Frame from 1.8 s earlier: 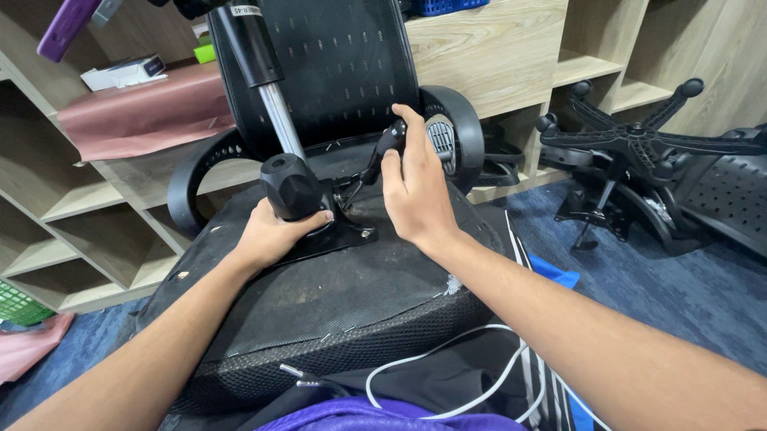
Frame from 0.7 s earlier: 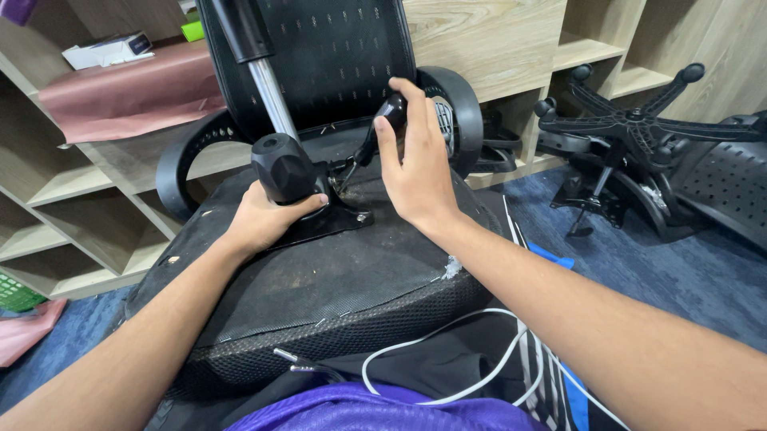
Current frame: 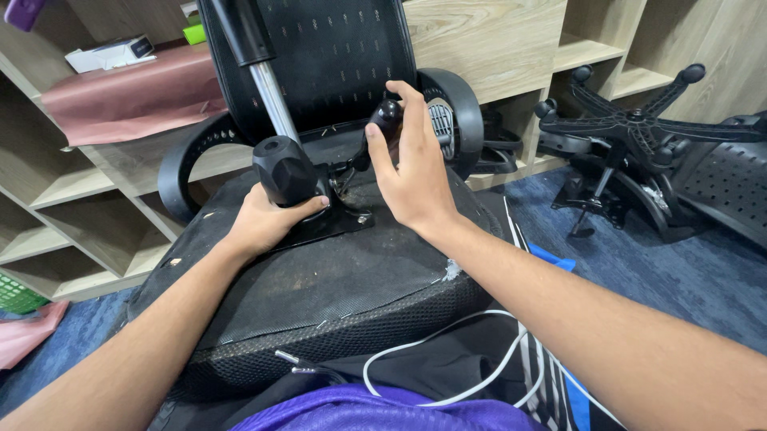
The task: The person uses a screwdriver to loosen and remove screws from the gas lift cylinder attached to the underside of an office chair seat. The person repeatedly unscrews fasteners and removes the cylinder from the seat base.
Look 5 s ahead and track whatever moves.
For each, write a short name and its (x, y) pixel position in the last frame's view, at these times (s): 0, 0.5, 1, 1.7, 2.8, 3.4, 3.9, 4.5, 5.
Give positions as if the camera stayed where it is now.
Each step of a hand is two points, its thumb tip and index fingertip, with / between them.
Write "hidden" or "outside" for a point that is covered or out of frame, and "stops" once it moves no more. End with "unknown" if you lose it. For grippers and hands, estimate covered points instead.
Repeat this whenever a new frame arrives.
left hand: (323, 204)/(313, 202) (323, 204)/(312, 202) (323, 204)/(312, 199) (324, 204)/(295, 170) (319, 221)/(302, 196) (316, 218)/(288, 171) (314, 216)/(288, 186) stops
right hand: (371, 129)/(390, 87) (377, 124)/(392, 92) (375, 129)/(387, 102) (374, 123)/(386, 100) (381, 117)/(400, 87) (367, 122)/(388, 94) (386, 128)/(395, 96) (374, 126)/(394, 84) (364, 126)/(378, 98)

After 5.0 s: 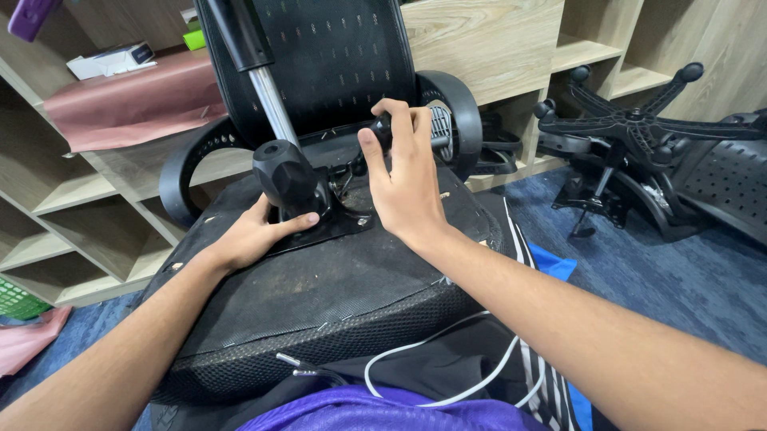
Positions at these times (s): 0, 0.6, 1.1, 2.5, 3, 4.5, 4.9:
right hand: (363, 130)/(376, 103) (365, 130)/(376, 111) (378, 131)/(383, 96) (361, 144)/(375, 105) (360, 143)/(372, 93) (366, 137)/(376, 106) (375, 131)/(386, 85)

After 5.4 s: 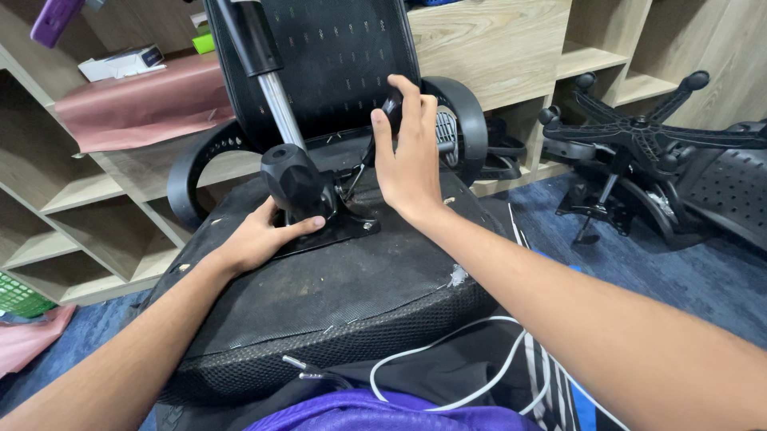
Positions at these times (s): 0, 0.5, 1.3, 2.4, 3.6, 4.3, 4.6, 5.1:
right hand: (380, 112)/(396, 78) (395, 106)/(416, 82) (377, 117)/(403, 76) (378, 128)/(401, 71) (378, 126)/(401, 76) (371, 128)/(393, 77) (365, 121)/(393, 74) (365, 124)/(385, 87)

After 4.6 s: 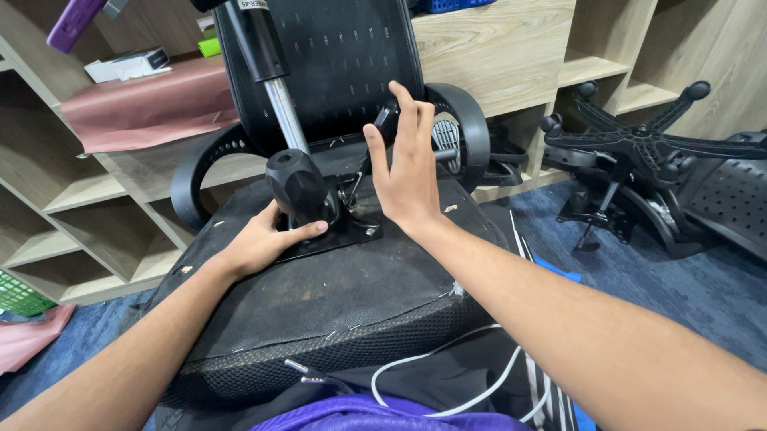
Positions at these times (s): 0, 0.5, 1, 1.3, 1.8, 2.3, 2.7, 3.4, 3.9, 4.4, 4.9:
right hand: (370, 127)/(397, 82) (369, 130)/(390, 94) (382, 140)/(399, 89) (370, 129)/(393, 91) (378, 132)/(399, 89) (387, 131)/(406, 86) (380, 122)/(396, 85) (376, 124)/(400, 80) (368, 132)/(395, 85) (380, 139)/(401, 85) (376, 127)/(399, 84)

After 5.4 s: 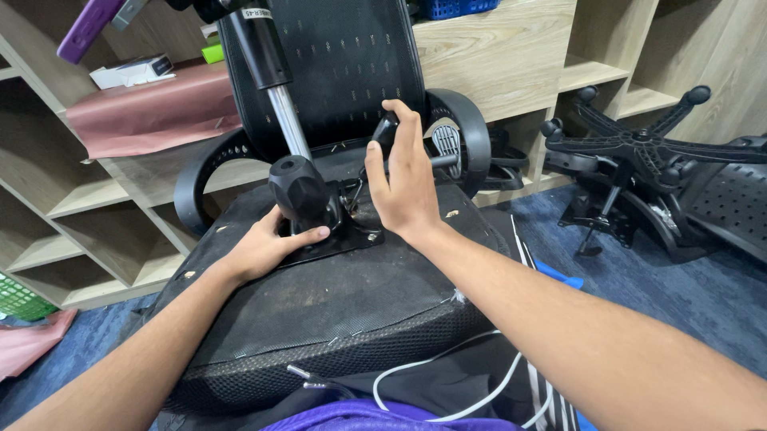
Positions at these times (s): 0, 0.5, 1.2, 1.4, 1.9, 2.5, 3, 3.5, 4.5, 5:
black-handled screwdriver: (374, 146) (360, 165) (359, 194) (363, 198) (368, 193) (378, 206) stops
purple phone in a clamp mount: (88, 28) (88, 28) (88, 28) (88, 28) (88, 28) (88, 28) (88, 28) (70, 16) hidden hidden
left hand: (325, 235)/(301, 208) (324, 235)/(305, 207) (324, 234)/(305, 208) (324, 235)/(304, 208) (313, 230)/(293, 193) (247, 115)/(255, 104) (158, 10)/outside outside/(207, 15) outside outside
right hand: (375, 144)/(391, 102) (353, 175)/(361, 147) (373, 216)/(374, 207) (375, 218)/(378, 209) (355, 192)/(376, 185) (318, 58)/(313, 81) outside outside/(220, 4) outside/(207, 8) (242, 3)/(210, 10)

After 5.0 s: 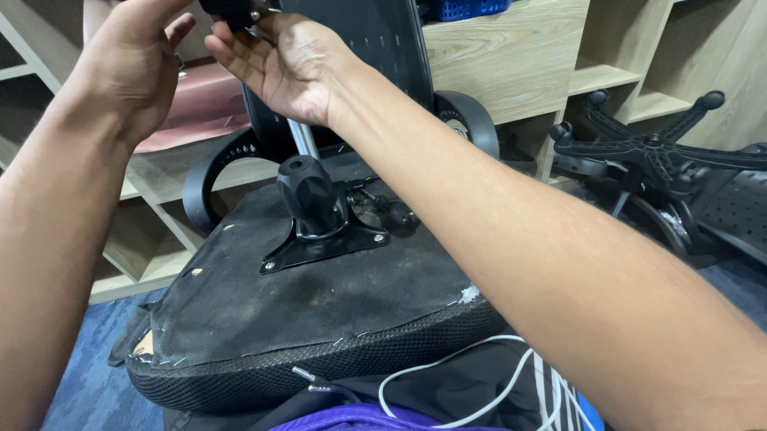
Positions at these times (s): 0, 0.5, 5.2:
left hand: outside (183, 1)/outside (174, 1)/outside
right hand: (262, 10)/(231, 17) outside/(233, 14) outside

